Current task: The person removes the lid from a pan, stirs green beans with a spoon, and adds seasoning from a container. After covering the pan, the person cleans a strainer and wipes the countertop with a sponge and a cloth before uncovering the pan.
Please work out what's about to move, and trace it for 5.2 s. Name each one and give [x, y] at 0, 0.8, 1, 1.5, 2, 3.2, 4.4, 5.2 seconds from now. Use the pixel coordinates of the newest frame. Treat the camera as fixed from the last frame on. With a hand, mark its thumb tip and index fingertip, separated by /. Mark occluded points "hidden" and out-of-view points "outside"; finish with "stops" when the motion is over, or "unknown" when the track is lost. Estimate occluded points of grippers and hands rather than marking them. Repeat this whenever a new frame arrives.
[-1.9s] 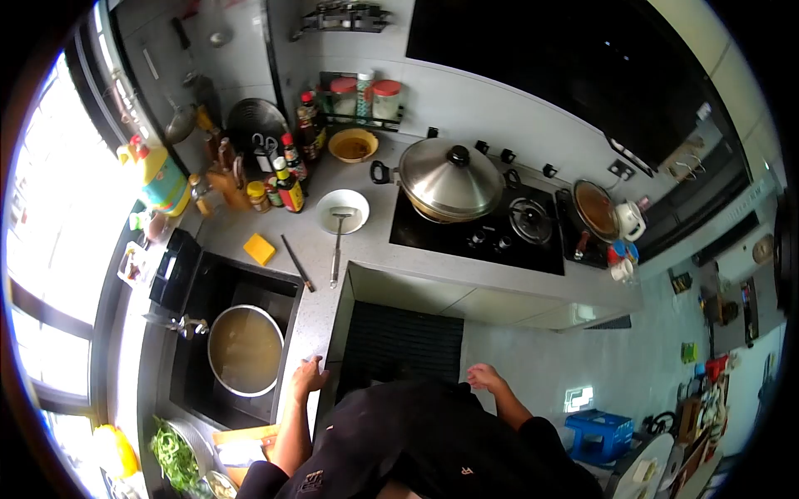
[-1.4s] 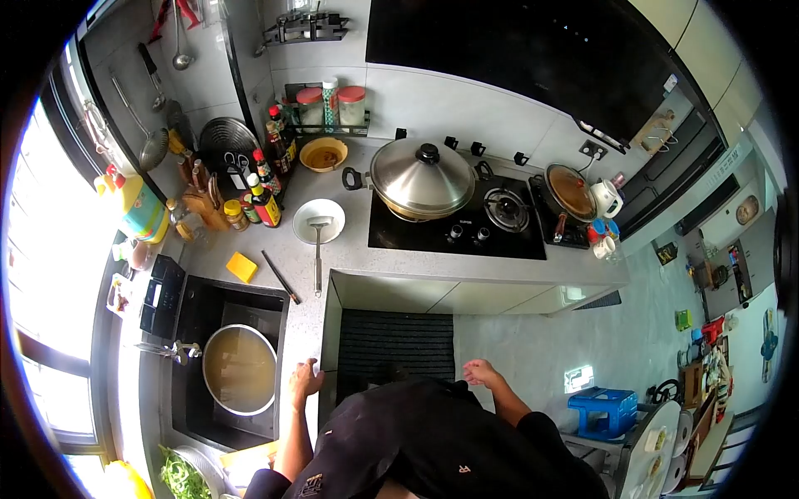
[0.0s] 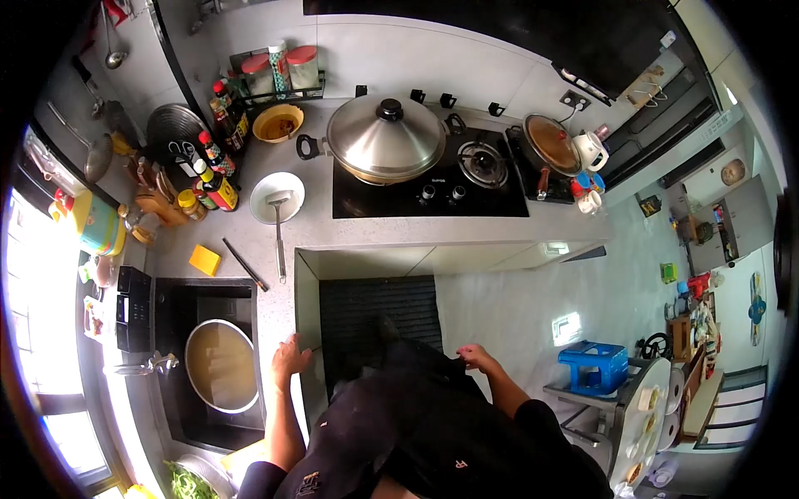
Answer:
left hand: [309, 353]/[297, 337] [296, 353]/[283, 345] [294, 353]/[283, 347] [291, 345]/[290, 345] [294, 342]/[290, 340] [294, 340]/[289, 338] [299, 180]/[293, 180] [306, 152]/[308, 163]
right hand: [459, 351]/[455, 353] [434, 253]/[439, 244] [434, 246]/[437, 240] [437, 244]/[436, 241] [439, 244]/[438, 242] [439, 244]/[438, 239] [390, 113]/[379, 103] [382, 110]/[386, 99]

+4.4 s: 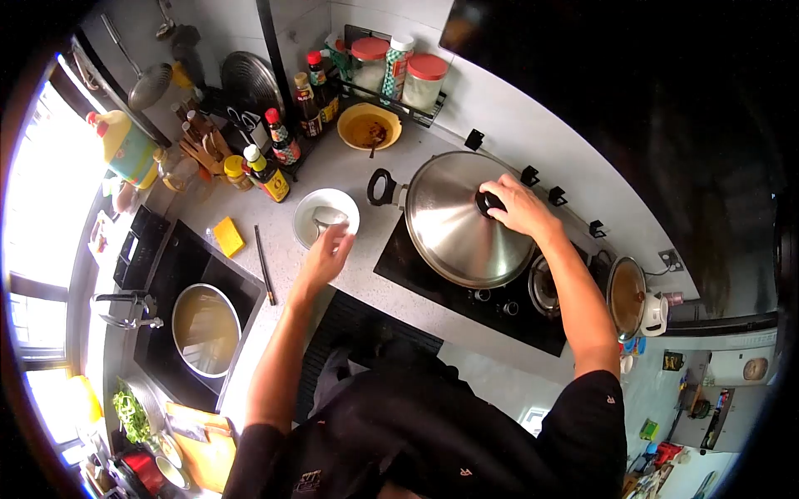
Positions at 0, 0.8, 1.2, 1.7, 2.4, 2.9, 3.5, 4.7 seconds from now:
left hand: [350, 237]/[346, 227] [378, 192]/[375, 203] stops
right hand: [491, 211]/[485, 191] [483, 199]/[496, 186] [482, 192]/[505, 181] [483, 199]/[499, 189] [475, 194]/[498, 181] [486, 184]/[506, 191] [483, 196]/[499, 186] [486, 186]/[504, 196]

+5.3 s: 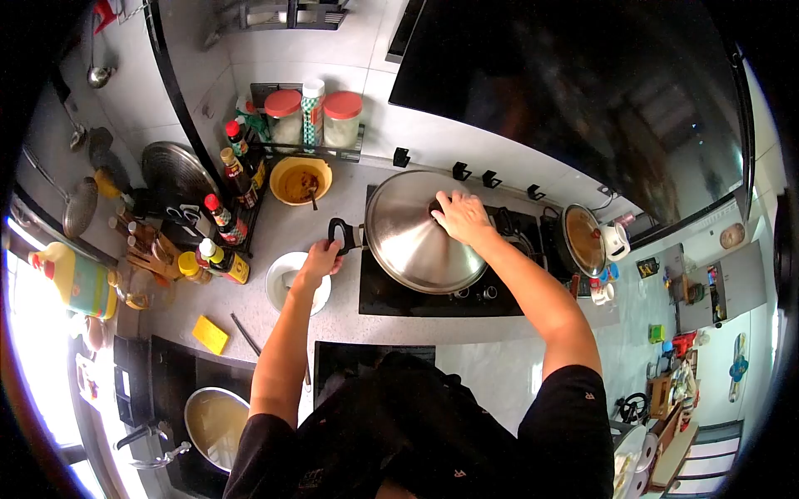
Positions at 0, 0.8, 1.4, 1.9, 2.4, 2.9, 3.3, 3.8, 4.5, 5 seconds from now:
left hand: [339, 240]/[340, 250] [338, 239]/[339, 250] [335, 233]/[336, 243] [337, 237]/[339, 247] [325, 248]/[330, 252] [334, 337]/[336, 333] [365, 391]/[363, 384] [354, 400]/[355, 394] [323, 418]/[325, 413] [330, 407]/[332, 402]
right hand: [436, 214]/[445, 196] [435, 210]/[449, 193] [443, 218]/[442, 195] [445, 220]/[447, 191] [449, 220]/[448, 194] [459, 212]/[457, 197] [489, 277]/[483, 268] [493, 307]/[489, 301] [469, 312]/[465, 307] [484, 306]/[480, 299]

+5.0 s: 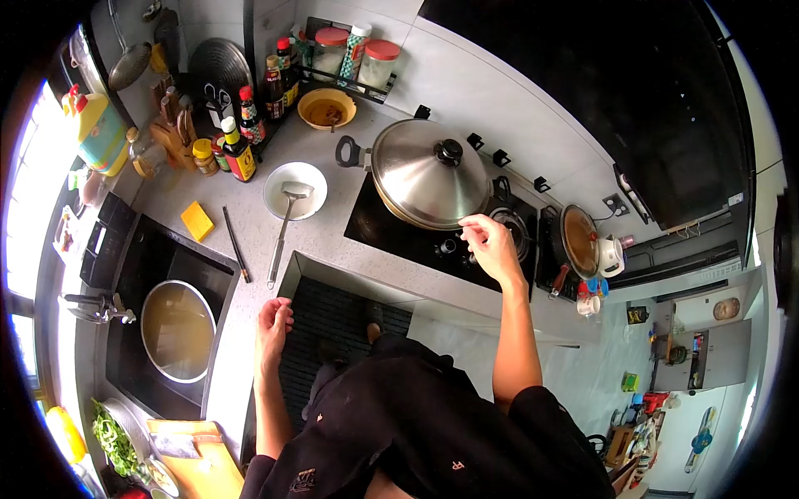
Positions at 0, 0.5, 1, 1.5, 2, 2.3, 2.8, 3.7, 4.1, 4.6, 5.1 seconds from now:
steel wok lid with black knob: [431, 172] [431, 172] [431, 172] [431, 172] [431, 172] [431, 172] [431, 172] [431, 172] [428, 173] [426, 173] [520, 151]
left hand: [285, 306]/[289, 303] [287, 308]/[291, 305] [292, 308]/[295, 306] [291, 312]/[294, 310] [301, 307]/[303, 306] [307, 297]/[309, 296] [306, 300]/[308, 299] [303, 304]/[306, 302] [304, 304]/[307, 303] [292, 312]/[296, 310] [288, 307]/[291, 306]
right hand: [466, 229]/[463, 223] [471, 234]/[469, 228] [471, 244]/[471, 237] [439, 255]/[459, 235] [440, 247]/[454, 238] [440, 247]/[454, 238] [440, 247]/[455, 237] [450, 267]/[460, 259] [449, 143]/[461, 128] [442, 149]/[450, 137] [550, 156]/[544, 156]

